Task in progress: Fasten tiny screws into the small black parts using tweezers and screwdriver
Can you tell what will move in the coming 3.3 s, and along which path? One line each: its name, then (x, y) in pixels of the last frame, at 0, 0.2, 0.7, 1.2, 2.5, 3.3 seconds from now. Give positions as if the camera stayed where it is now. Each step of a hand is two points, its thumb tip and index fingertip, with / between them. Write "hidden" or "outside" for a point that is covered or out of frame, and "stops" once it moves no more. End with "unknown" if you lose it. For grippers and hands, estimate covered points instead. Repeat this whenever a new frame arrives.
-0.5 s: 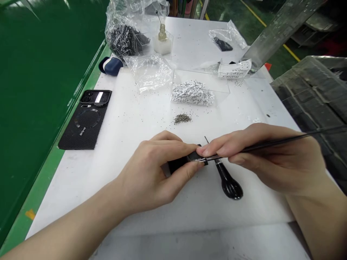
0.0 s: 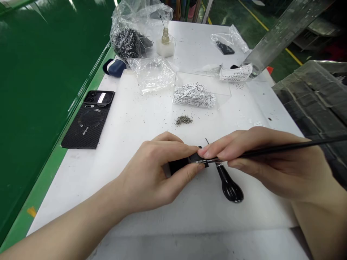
black tweezers: (274, 149) (270, 150) (270, 146) (266, 147) (266, 148) (242, 151)
left hand: (201, 167)/(205, 169) (202, 167)/(205, 167) (201, 166)/(208, 161) (201, 168)/(210, 163) (201, 167)/(206, 164) (202, 168)/(208, 157)
right hand: (224, 163)/(220, 160) (224, 162)/(220, 161) (227, 159)/(223, 159) (224, 158)/(221, 158) (226, 161)/(221, 159) (241, 140)/(222, 142)

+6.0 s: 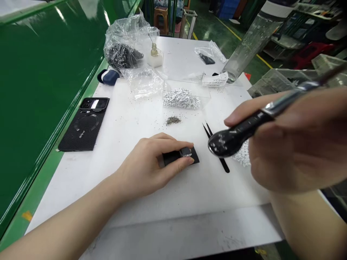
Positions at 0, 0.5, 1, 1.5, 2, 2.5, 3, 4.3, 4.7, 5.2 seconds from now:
black tweezers: (218, 149) (218, 149) (218, 149) (218, 149) (218, 149) (218, 149) (218, 149) (218, 149) (284, 101) (216, 117)
black bulb-handled screwdriver: (266, 116) (209, 158) stops
small black part: hidden hidden hidden hidden hidden (183, 151) (181, 150) (186, 157) (187, 160) (187, 162)
left hand: (190, 160)/(195, 146) (187, 161)/(193, 158) (186, 162)/(192, 166) (188, 126)/(186, 99) (168, 80)/(175, 73) (190, 165)/(192, 148) (187, 158)/(191, 151) (191, 164)/(194, 155) (192, 169)/(197, 158) (190, 168)/(197, 159)
right hand: (246, 124)/(231, 134) (205, 149)/(203, 152) (229, 132)/(224, 131) (229, 136)/(222, 135) (233, 131)/(227, 131) (208, 148)/(202, 147) (195, 159)/(187, 166) (209, 141)/(209, 132) (251, 88)/(225, 84) (189, 118)/(180, 113)

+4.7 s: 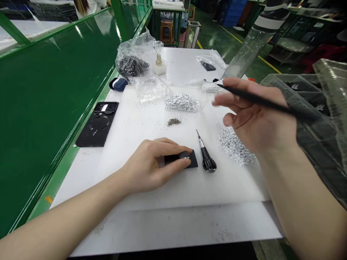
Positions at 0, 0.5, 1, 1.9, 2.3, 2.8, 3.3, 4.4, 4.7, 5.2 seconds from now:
black tweezers: (266, 103) (210, 118) (207, 121) (207, 123) (211, 121) (225, 131) (222, 138) (220, 140) (222, 138) (221, 135)
small black part: (184, 155) (185, 157) (185, 158) (185, 158) (185, 157) (179, 147) stops
left hand: (188, 163)/(193, 154) (186, 162)/(193, 155) (187, 163)/(193, 155) (188, 164)/(194, 156) (187, 162)/(197, 153) (182, 153)/(189, 149) (183, 153)/(186, 154) (182, 155)/(187, 151) stops
right hand: (239, 93)/(218, 90) (187, 119)/(179, 115) (185, 125)/(180, 121) (185, 126)/(180, 123) (186, 124)/(182, 119) (196, 146)/(187, 141) (195, 150)/(186, 146) (194, 151)/(189, 147) (194, 151)/(187, 146) (195, 148)/(187, 143)

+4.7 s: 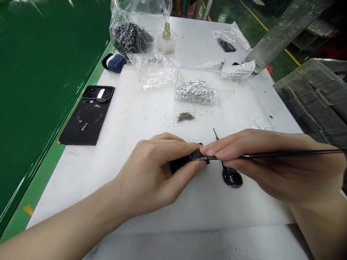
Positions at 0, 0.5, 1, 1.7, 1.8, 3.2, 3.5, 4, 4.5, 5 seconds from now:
black tweezers: (277, 154) (277, 150) (279, 147) (303, 106) (289, 108) (233, 122) (232, 123) (283, 118) (299, 149) (292, 150)
left hand: (201, 166)/(208, 160) (203, 165)/(209, 160) (203, 164)/(207, 163) (203, 165)/(211, 156) (202, 165)/(211, 156) (204, 165)/(208, 160) (203, 165)/(207, 160) (202, 165)/(207, 154) (207, 168)/(214, 167) (206, 167)/(211, 166)
right hand: (221, 164)/(217, 162) (223, 161)/(219, 157) (222, 161)/(221, 159) (255, 109)/(244, 104) (238, 110)/(229, 106) (199, 124)/(194, 119) (199, 125)/(194, 119) (222, 121)/(217, 119) (230, 159)/(224, 162) (227, 160)/(220, 164)

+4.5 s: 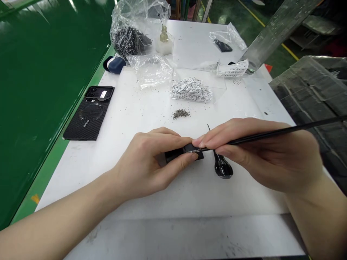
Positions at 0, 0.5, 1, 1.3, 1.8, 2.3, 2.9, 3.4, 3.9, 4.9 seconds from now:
black tweezers: (268, 134) (264, 136) (259, 134) (258, 134) (255, 136) (255, 136) (255, 138) (258, 138) (252, 143) (234, 159)
black bulb-handled screwdriver: (219, 158) (219, 158) (219, 158) (219, 158) (219, 158) (219, 158) (219, 158) (219, 158) (219, 158) (222, 146)
small black part: (190, 149) (190, 149) (189, 148) (189, 149) (189, 149) (189, 149) (190, 149) (189, 149) (190, 149) (195, 157)
left hand: (196, 158)/(203, 158) (195, 157)/(200, 157) (194, 158)/(199, 159) (194, 157)/(197, 158) (193, 157)/(198, 154) (194, 159)/(199, 152) (194, 158)/(199, 151) (194, 157)/(199, 151) (195, 159)/(203, 149) (198, 168)/(208, 163)
right hand: (215, 148)/(206, 149) (213, 150)/(204, 151) (214, 148)/(207, 149) (213, 148)/(206, 148) (214, 147)/(205, 148) (215, 151)/(206, 149) (213, 150)/(206, 148) (215, 151)/(207, 149) (236, 134)/(222, 138) unknown

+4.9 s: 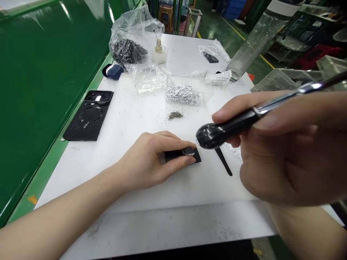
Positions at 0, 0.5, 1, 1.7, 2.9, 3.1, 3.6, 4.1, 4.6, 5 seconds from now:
black bulb-handled screwdriver: (210, 136) (211, 126) (214, 127) (211, 138) (209, 154) stops
small black part: hidden hidden hidden hidden hidden hidden (187, 149) (185, 143) stops
left hand: (191, 159)/(200, 155) (191, 160)/(200, 163) (191, 159)/(198, 160) (190, 160)/(194, 161) (188, 67)/(189, 63) (192, 112)/(199, 105) (194, 160)/(200, 148) (192, 156)/(194, 147) (193, 153)/(196, 148) (194, 153)/(195, 151)

